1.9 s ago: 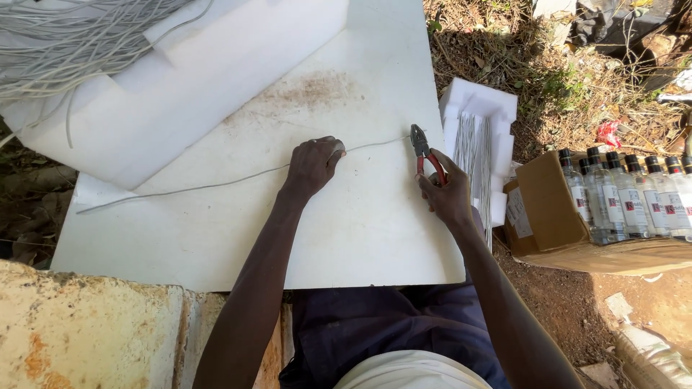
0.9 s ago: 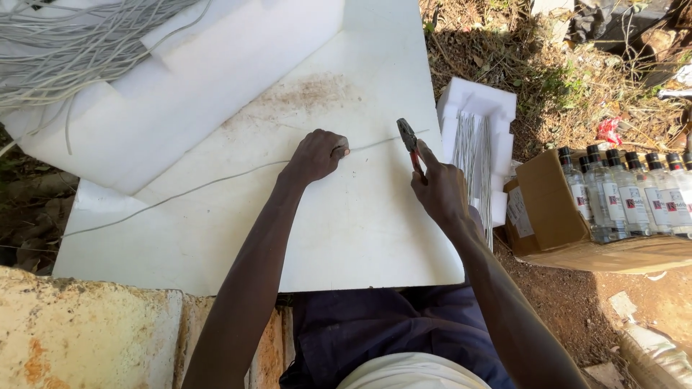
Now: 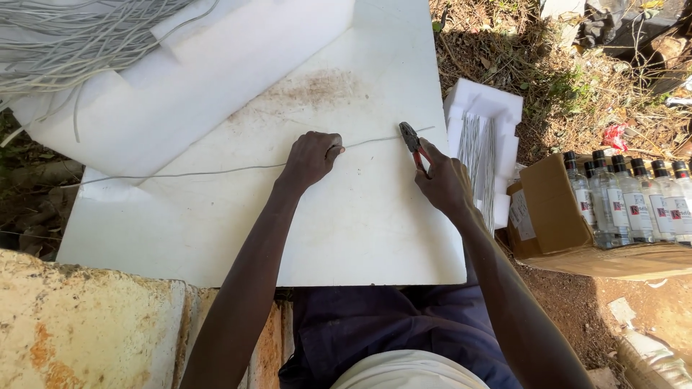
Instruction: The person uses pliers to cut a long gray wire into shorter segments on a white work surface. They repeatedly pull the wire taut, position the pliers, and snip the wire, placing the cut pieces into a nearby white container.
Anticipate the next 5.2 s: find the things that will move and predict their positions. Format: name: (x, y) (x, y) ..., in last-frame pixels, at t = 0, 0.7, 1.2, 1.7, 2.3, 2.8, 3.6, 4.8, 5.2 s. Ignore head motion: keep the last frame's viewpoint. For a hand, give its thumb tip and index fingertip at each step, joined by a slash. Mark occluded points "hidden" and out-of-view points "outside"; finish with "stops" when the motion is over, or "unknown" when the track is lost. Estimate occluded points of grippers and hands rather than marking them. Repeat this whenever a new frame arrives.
red-handled pliers: (414, 147) (407, 139) (399, 142) (426, 157) (424, 158) (425, 154) (425, 151) (416, 153) (407, 166)
long gray wire: (249, 168) (252, 170) (248, 168) (272, 169) (287, 166) (286, 168) (297, 177) (301, 169) (300, 169)
left hand: (339, 147)/(331, 156) (339, 148)/(340, 149) (339, 147)/(339, 153) (350, 153)/(353, 155) (374, 153)/(366, 161) (375, 154)/(364, 163) (358, 159)/(353, 167) (326, 161)/(327, 161) (327, 163)/(329, 162)
right hand: (421, 174)/(422, 141) (414, 172)/(415, 137) (411, 172)/(405, 137) (422, 185)/(436, 157) (429, 188)/(433, 156) (430, 187)/(433, 156) (429, 186)/(434, 155) (421, 188)/(426, 156) (416, 194)/(413, 163)

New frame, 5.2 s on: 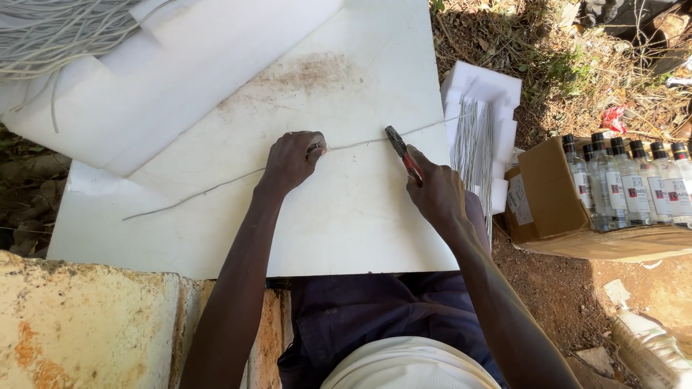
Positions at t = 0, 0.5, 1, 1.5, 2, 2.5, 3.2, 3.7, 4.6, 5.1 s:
red-handled pliers: (403, 152) (410, 156) (413, 150) (408, 143) (431, 143) (428, 141) (443, 150) (446, 151) (435, 145) (443, 144)
long gray wire: (294, 158) (291, 157) (290, 163) (292, 162) (292, 162) (290, 161) (300, 168) (327, 154) (334, 156) (335, 154)
left hand: (322, 150)/(324, 149) (312, 150)/(314, 151) (331, 155)/(317, 167) (333, 155)/(314, 167) (332, 157)/(313, 168) (333, 156)/(315, 167) (326, 159)/(324, 162) (336, 150)/(326, 163) (349, 154)/(341, 160) (324, 157)/(327, 159)
right hand: (413, 181)/(410, 149) (411, 184)/(419, 156) (415, 179)/(423, 149) (416, 176)/(419, 143) (437, 169)/(439, 140) (432, 173)/(436, 142) (440, 178)/(450, 152) (444, 179)/(456, 154) (440, 173)/(440, 140) (445, 171)/(450, 141)

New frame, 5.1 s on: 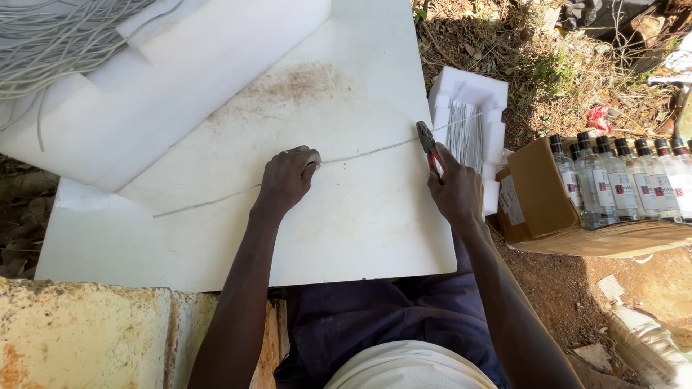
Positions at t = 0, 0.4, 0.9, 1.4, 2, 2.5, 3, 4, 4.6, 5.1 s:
red-handled pliers: (430, 149) (435, 144) (426, 149) (418, 149) (429, 161) (426, 152) (428, 159) (417, 157) (407, 166) (409, 170)
long gray wire: (324, 162) (333, 165) (334, 165) (334, 165) (363, 165) (365, 161) (369, 162) (373, 159) (376, 158) (372, 153)
left hand: (314, 166)/(317, 167) (331, 167)/(323, 174) (332, 164)/(320, 176) (333, 167)/(328, 172) (359, 166)/(357, 169) (363, 163)/(359, 164) (328, 174)/(329, 173) (329, 171)/(317, 182) (330, 172)/(319, 183) (327, 167)/(325, 172)
right hand: (433, 175)/(436, 145) (436, 171)/(443, 140) (433, 178)/(433, 145) (426, 180)/(426, 148) (429, 190)/(438, 163) (428, 185)/(433, 154) (431, 186)/(435, 159) (424, 186)/(426, 156) (415, 193)/(411, 161) (413, 200)/(419, 167)

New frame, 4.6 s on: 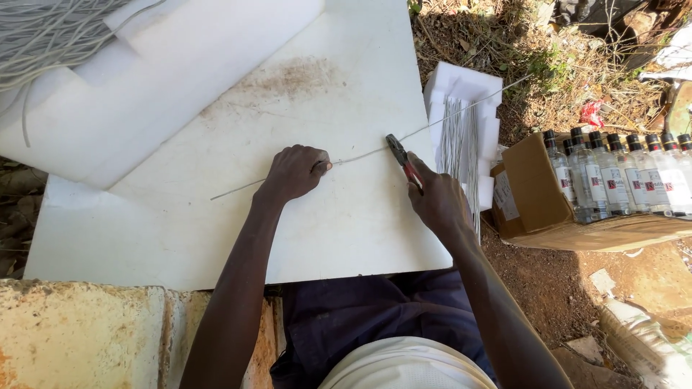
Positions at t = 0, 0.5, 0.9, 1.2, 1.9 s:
red-handled pliers: (403, 160) (406, 164) (420, 161) (430, 150) (435, 156)
right hand: (412, 187)/(408, 155) (410, 194)/(415, 161) (422, 192)/(430, 159) (435, 180)/(438, 148) (435, 180)/(444, 152)

